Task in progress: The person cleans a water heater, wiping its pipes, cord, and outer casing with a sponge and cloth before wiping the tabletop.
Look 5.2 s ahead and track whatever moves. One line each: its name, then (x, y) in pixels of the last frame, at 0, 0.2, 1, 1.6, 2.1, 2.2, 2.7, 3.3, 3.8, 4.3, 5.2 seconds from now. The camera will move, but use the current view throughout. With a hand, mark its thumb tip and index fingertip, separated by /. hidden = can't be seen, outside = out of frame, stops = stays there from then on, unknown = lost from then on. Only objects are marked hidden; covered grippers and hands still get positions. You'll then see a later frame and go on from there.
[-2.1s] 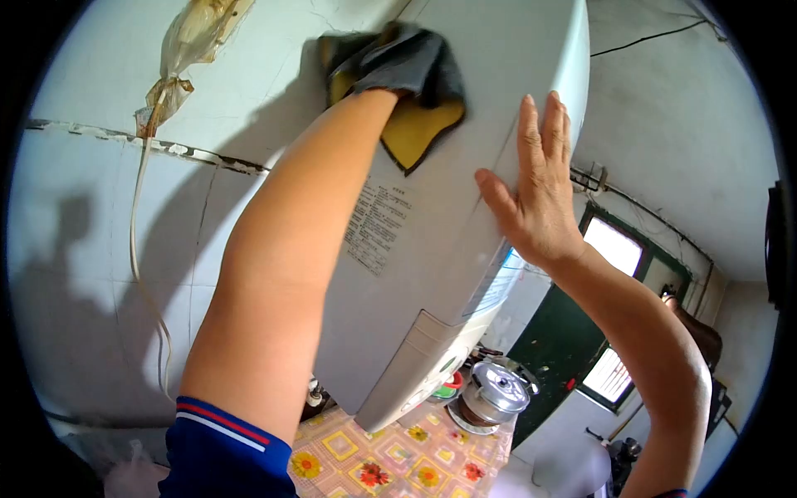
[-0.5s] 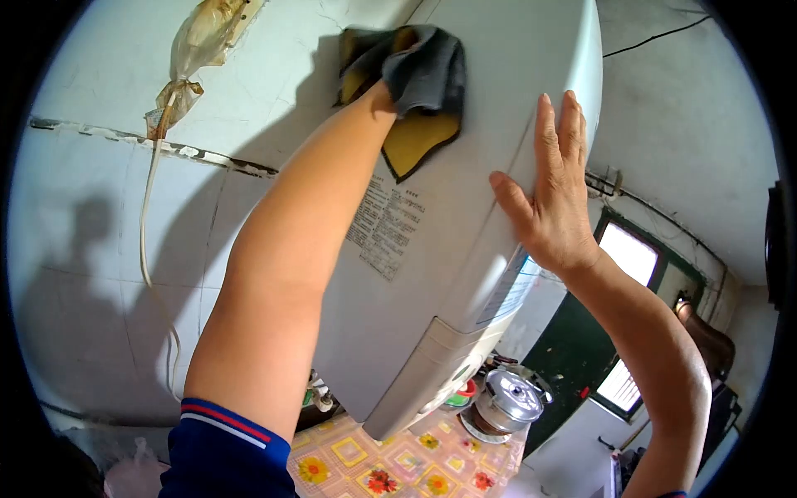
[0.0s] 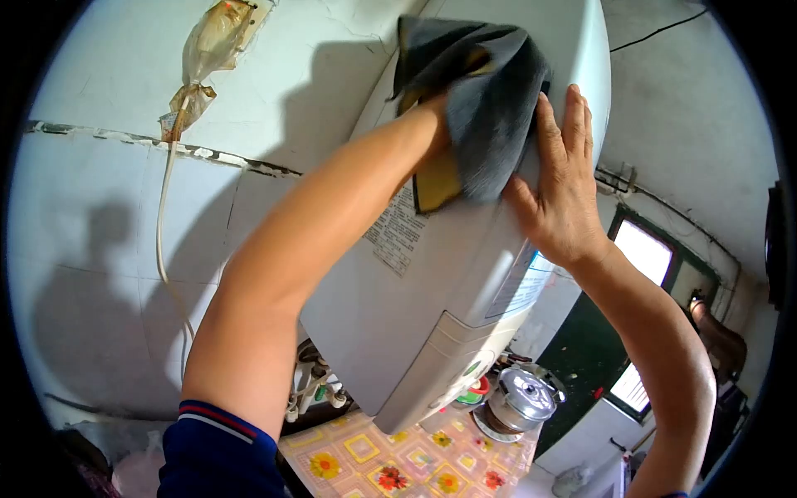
gray and yellow cloth: (471, 106) (430, 91) (461, 93) hidden hidden hidden hidden hidden hidden hidden hidden
left hand: (508, 99)/(506, 91) (462, 73)/(458, 67) (471, 68)/(476, 60) unknown

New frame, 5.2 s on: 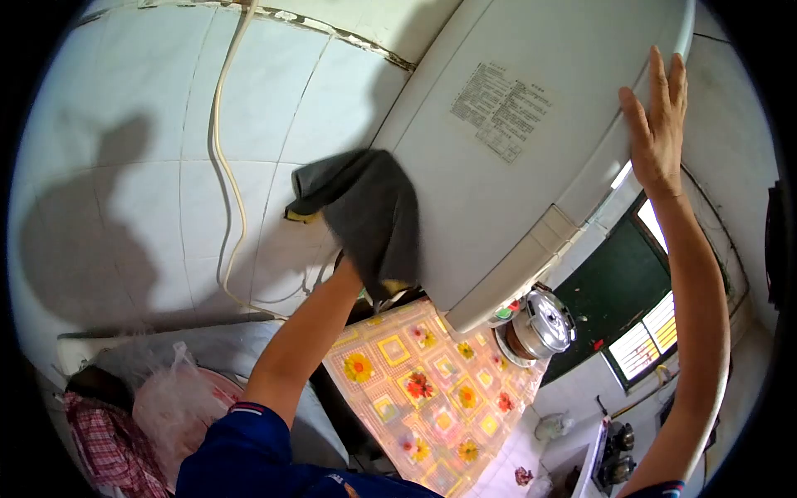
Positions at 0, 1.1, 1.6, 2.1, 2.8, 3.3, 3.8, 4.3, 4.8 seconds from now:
right hand: (622, 94)/(653, 50) (633, 95)/(658, 49) (634, 97)/(663, 54) (660, 116)/(674, 55) (645, 116)/(681, 62) (648, 115)/(680, 59) (670, 104)/(680, 61) (665, 92)/(678, 58) (654, 90)/(677, 56)

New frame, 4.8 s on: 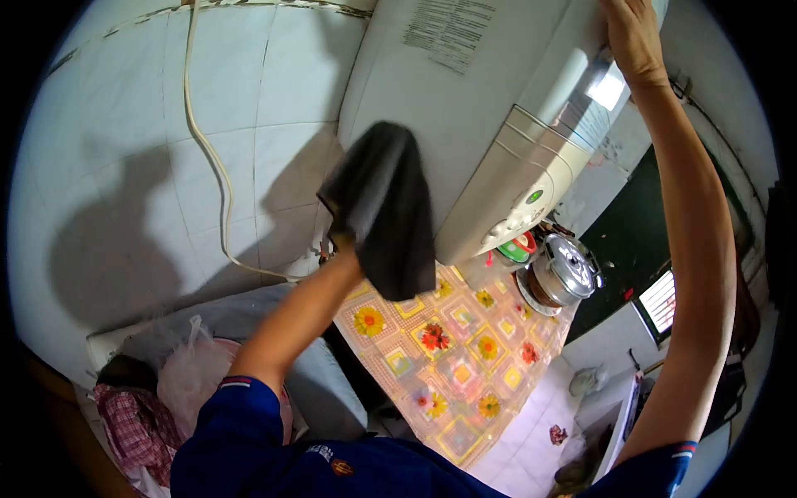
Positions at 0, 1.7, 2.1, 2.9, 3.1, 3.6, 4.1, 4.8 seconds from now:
gray and yellow cloth: (384, 209) (417, 205) (424, 223) (471, 125) (494, 90) (540, 31) outside (618, 52)
left hand: (441, 209)/(439, 169) (445, 229)/(449, 191) (455, 230)/(456, 188) (505, 125)/(504, 78) (526, 75)/(530, 26) (563, 55)/(555, 11) outside (629, 59)/(631, 38)

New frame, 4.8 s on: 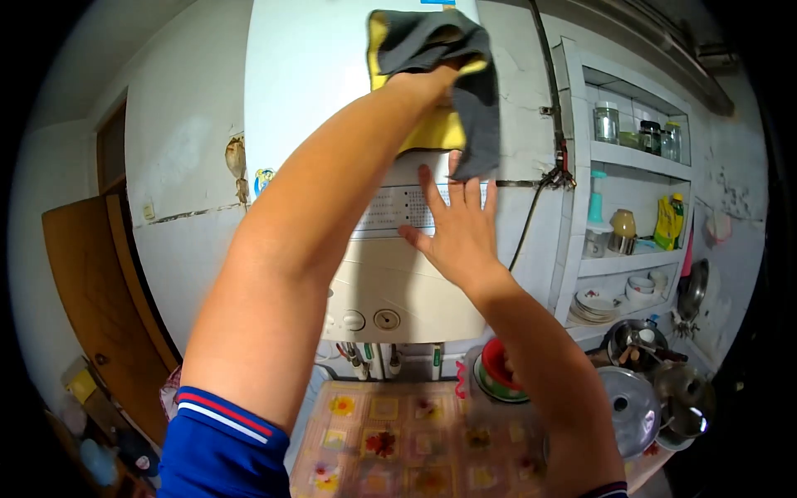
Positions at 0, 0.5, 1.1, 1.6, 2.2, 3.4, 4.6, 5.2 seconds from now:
gray and yellow cloth: (442, 85) (316, 64) (370, 42) (418, 32) (417, 34) (387, 36) (377, 80) (374, 84)
left hand: (455, 75)/(449, 51) (330, 38)/(316, 21) (407, 16)/(403, 8) (435, 2)/outside (441, 13)/(436, 3) (401, 24)/(400, 21) (404, 64)/(389, 26) (404, 68)/(391, 29)
right hand: (404, 229)/(427, 169) (408, 230)/(425, 169) (409, 210)/(434, 148) (412, 208)/(436, 148) unknown

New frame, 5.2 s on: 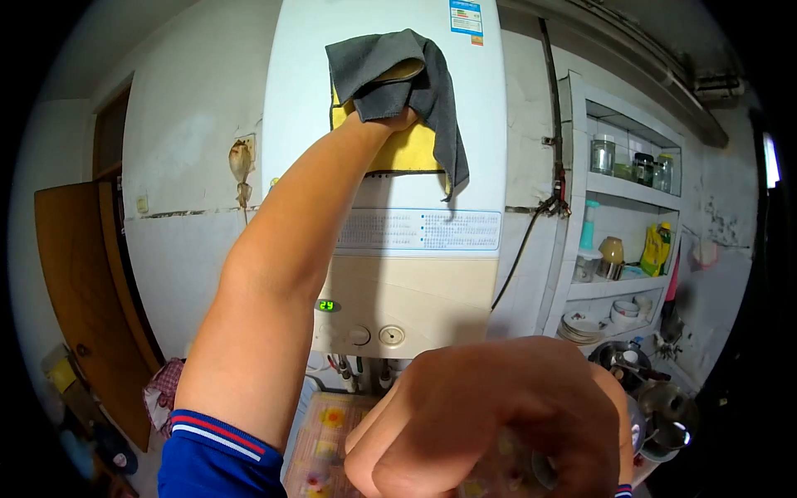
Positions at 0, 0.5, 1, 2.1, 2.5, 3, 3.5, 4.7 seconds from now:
gray and yellow cloth: (398, 106) (398, 107) (412, 96) (464, 91) (329, 76) (437, 100) (421, 96) (418, 94)
left hand: (430, 94)/(421, 54) (429, 97)/(419, 55) (446, 90)/(434, 61) (459, 64)/(460, 51) (348, 47)/(338, 36) (455, 84)/(457, 68) (418, 102)/(419, 96) (318, 194)/(314, 165)
right hand: outside (569, 469)/(533, 466) (443, 246)/(450, 208) (439, 235)/(454, 190) (439, 235)/(453, 190) (440, 233)/(453, 187) (418, 118)/(423, 108) (401, 68)/(422, 62)

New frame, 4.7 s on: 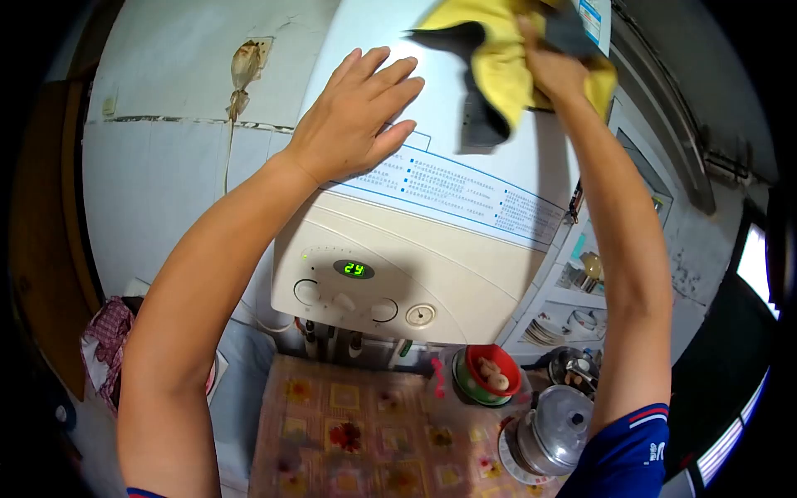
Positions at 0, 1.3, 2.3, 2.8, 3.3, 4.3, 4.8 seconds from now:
gray and yellow cloth: (517, 62) (445, 227) (306, 270) (342, 282) (407, 326) (349, 322) (395, 323)
left hand: (404, 123)/(418, 84) (349, 56)/(331, 31) (244, 184)/(280, 168) (275, 221)/(293, 191) (316, 250)/(286, 197) stops
right hand: (520, 30)/(529, 34) (438, 212)/(447, 182) (286, 263)/(283, 219) (307, 277)/(323, 239) (375, 323)/(393, 290) (311, 320)/(316, 286) (374, 312)/(379, 289)

